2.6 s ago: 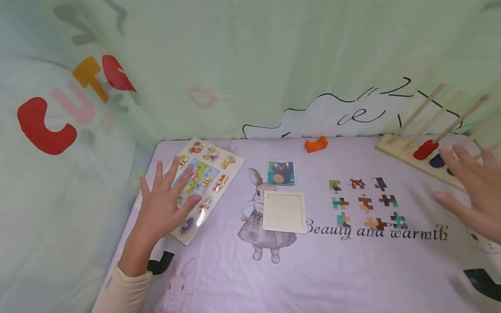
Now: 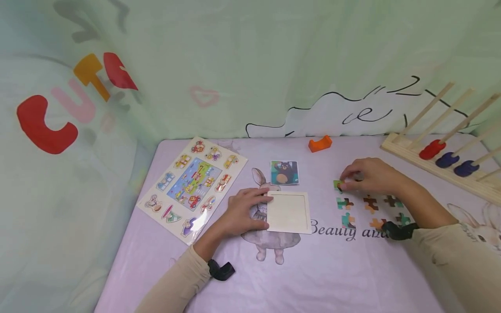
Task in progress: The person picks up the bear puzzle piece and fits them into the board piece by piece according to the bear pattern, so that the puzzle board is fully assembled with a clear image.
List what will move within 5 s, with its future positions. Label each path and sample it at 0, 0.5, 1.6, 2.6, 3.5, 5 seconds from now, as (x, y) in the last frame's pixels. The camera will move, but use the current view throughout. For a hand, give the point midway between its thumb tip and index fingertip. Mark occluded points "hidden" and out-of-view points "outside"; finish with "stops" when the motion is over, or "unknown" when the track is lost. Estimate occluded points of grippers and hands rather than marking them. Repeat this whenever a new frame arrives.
green corner jigsaw piece: (339, 185) (338, 186) (339, 185) (337, 184) (329, 180) (296, 198)
right hand: (351, 185) (351, 186) (352, 186) (354, 183) (343, 179) (309, 195)

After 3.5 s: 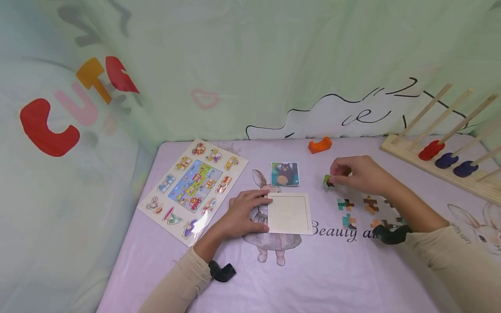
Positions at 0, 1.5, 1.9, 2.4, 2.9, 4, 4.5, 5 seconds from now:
green corner jigsaw piece: (329, 181) (297, 199) (288, 202) (281, 202) (277, 202) stops
left hand: (282, 214) (282, 212) (282, 212) (282, 211) (282, 212) (283, 211) (281, 206) (285, 202)
right hand: (343, 180) (309, 195) (301, 199) (295, 200) (290, 200) (292, 199) stops

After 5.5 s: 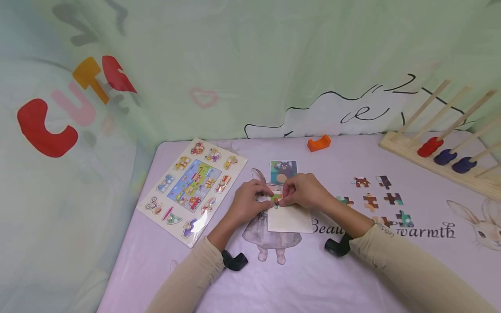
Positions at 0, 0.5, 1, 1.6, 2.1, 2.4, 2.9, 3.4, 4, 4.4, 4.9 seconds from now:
right hand: (294, 201) (295, 201) (305, 198) (336, 183) (361, 174) (368, 175) (373, 178) (371, 181) (371, 181) (374, 179) (378, 180)

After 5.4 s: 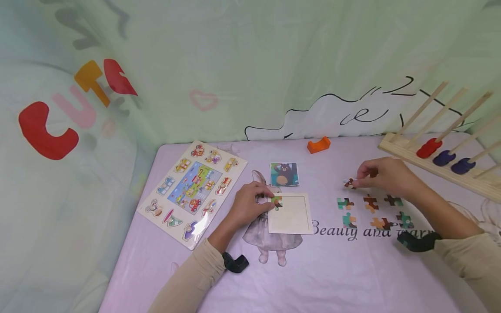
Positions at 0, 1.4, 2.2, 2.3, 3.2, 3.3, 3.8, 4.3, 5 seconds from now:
brown bear-face jigsaw piece: (351, 183) (309, 191) (294, 200) (292, 200) (288, 202) stops
right hand: (365, 183) (323, 190) (309, 197) (307, 197) (302, 199) (302, 199) (304, 200) (309, 200) (309, 200)

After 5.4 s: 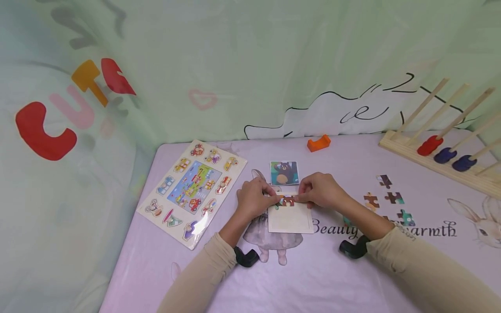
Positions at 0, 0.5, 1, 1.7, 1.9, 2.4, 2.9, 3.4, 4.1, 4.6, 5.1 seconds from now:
right hand: (309, 199) (307, 198) (308, 198) (307, 199) (307, 199) (309, 198) (327, 191) (355, 183) (388, 176) (396, 176) (397, 178)

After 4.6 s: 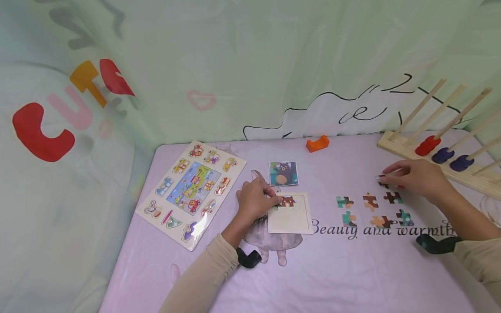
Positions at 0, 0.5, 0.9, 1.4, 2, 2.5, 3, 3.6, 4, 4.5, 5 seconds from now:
dark purple corner jigsaw piece: (384, 182) (383, 180) (383, 179) (383, 179) (382, 180) (375, 180) (362, 182) (343, 186) (328, 191) (314, 197) (304, 200)
right hand: (394, 176) (395, 178) (394, 179) (396, 178) (395, 175) (386, 175) (372, 178) (353, 184) (341, 188) (327, 193) (317, 196)

